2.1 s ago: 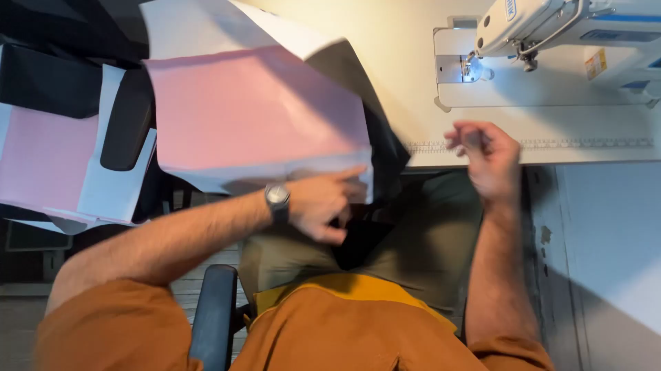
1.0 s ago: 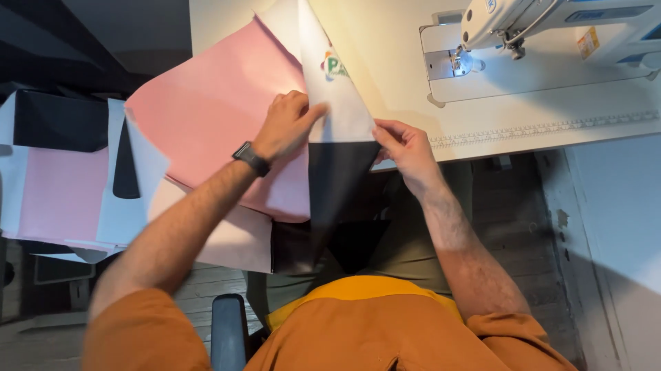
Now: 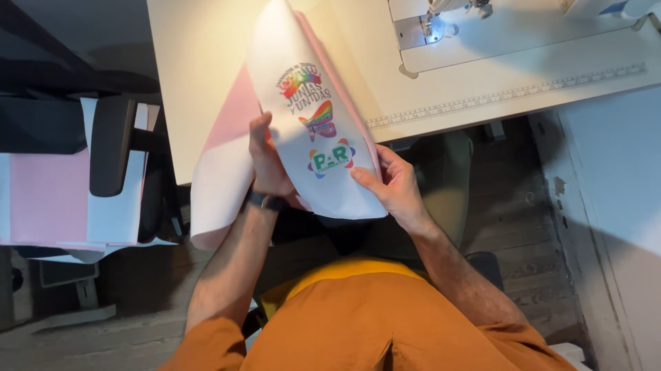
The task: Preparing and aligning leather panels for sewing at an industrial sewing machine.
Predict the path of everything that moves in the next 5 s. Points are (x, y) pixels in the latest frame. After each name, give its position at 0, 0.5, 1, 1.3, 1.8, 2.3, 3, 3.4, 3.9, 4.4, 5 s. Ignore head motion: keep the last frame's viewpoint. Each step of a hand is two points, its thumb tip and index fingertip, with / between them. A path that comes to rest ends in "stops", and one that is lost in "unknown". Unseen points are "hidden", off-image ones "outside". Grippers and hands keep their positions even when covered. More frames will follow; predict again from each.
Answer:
pink, white and black leather panel with logos: (294, 129) (275, 111) (254, 126) (264, 172) (293, 207) (317, 252) (380, 354) (390, 338) (383, 321) (366, 306) (382, 308)
left hand: (265, 114)/(290, 100) (276, 125)/(284, 123) (166, 102)/(202, 80) (20, 122)/(148, 87) (190, 181)/(182, 153) (230, 185)/(77, 184) (416, 337)/(406, 317) (391, 327)/(385, 316) (382, 291)/(379, 291) (358, 294)/(350, 285) (359, 288)/(341, 284)
right hand: (348, 174)/(356, 149) (381, 175)/(388, 157) (396, 179)/(401, 166) (415, 194)/(416, 178) (442, 203)/(443, 189) (475, 246)/(481, 245) (451, 331)/(450, 314) (444, 326)/(446, 322) (428, 317)/(418, 302) (439, 303)/(434, 288) (450, 313)/(448, 303)

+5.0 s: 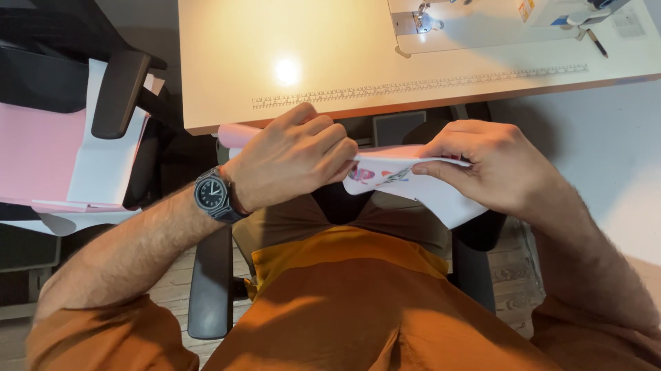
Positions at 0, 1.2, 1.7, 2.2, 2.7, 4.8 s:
pink, white and black leather panel with logos: (370, 170) (363, 159) (356, 145) (353, 141) (337, 144) (232, 89)
left hand: (352, 153)/(337, 148) (318, 136)/(314, 132) (326, 119)/(323, 112) (290, 115)/(283, 105) (302, 123)/(297, 66) unknown
right hand: (424, 169)/(423, 164) (390, 146)/(390, 123) (372, 114)/(370, 92) (382, 114)/(385, 107) (375, 120)/(377, 110) (337, 133)/(333, 134)

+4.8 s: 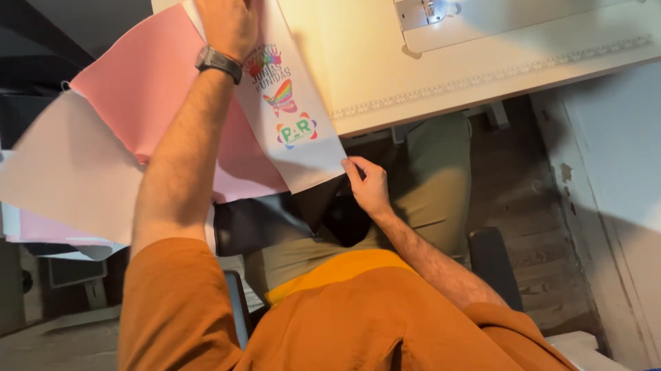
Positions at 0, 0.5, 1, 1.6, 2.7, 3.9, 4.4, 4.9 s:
pink, white and black leather panel with logos: (222, 129) (240, 117) (250, 144) (251, 173) (257, 199) (216, 139) (252, 93) (251, 103)
right hand: (346, 164)/(342, 164) (342, 155)/(338, 159) (342, 173)/(338, 171) (340, 181)/(336, 181) (343, 195)/(345, 196) (349, 182)/(344, 181) (350, 138)/(344, 141) (349, 157)/(346, 166)

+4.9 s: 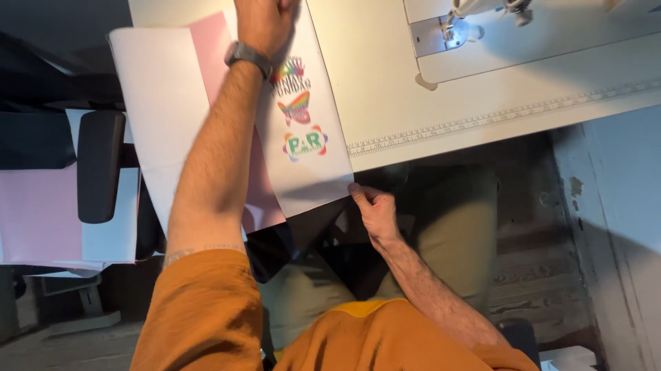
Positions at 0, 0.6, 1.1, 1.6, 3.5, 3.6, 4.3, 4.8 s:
pink, white and black leather panel with logos: (243, 129) (251, 175) (270, 198) (264, 190) (189, 209) (237, 180) (240, 138) (251, 154)
left hand: (289, 5)/(287, 17) (350, 108)/(334, 125) (361, 164)/(339, 184) (351, 141)/(333, 156) (246, 13)/(261, 8) (295, 7)/outside (353, 116)/(349, 66) (366, 116)/(354, 64)
right hand: (352, 188)/(349, 195) (350, 195)/(349, 200) (350, 188)/(359, 192) (358, 188)/(364, 192) (339, 243)/(326, 240) (357, 215)/(346, 216) (373, 218)/(371, 217) (394, 227)/(389, 221)

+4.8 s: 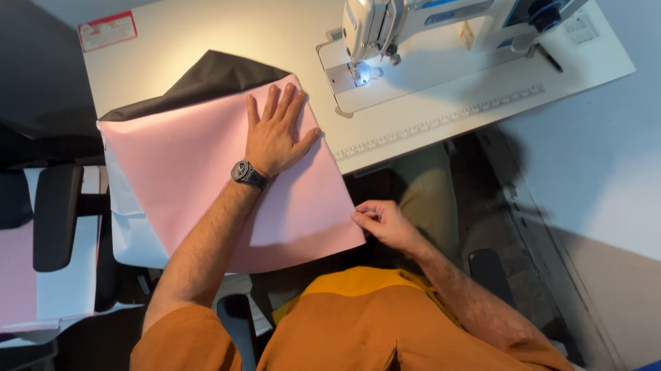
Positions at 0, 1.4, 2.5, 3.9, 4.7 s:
pink, white and black leather panel with logos: (227, 170) (235, 138) (232, 139) (278, 154) (298, 143)
left hand: (317, 129)/(302, 91) (353, 75)/(353, 56) (349, 72)/(342, 74) (369, 130)/(358, 93) (387, 118)/(374, 82)
right hand: (357, 219)/(353, 216) (386, 112)/(391, 104) (387, 109)/(391, 106) (399, 202)/(399, 207) (416, 189)/(417, 194)

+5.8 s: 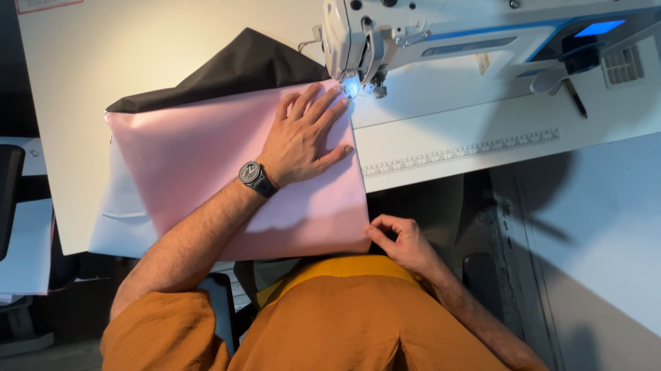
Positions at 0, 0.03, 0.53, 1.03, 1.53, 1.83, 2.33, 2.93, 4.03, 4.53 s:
pink, white and black leather panel with logos: (238, 155) (237, 156) (237, 161) (239, 163) (237, 160) (234, 156) (232, 155) (235, 151) (232, 142) (232, 132)
left hand: (348, 150)/(345, 103) (348, 149)/(345, 103) (349, 154)/(336, 96) (349, 153)/(335, 101) (351, 152)/(333, 93) (351, 149)/(332, 91) (349, 149)/(332, 92) (352, 144)/(335, 84) (347, 118)/(331, 49) (346, 112)/(332, 39)
right hand: (368, 232)/(369, 237) (368, 232)/(369, 238) (399, 210)/(397, 211) (476, 113)/(518, 89) (486, 112)/(523, 91) (492, 108)/(510, 100) (494, 102)/(509, 94) (379, 211)/(382, 199) (372, 231)/(369, 232) (374, 223)/(368, 226)

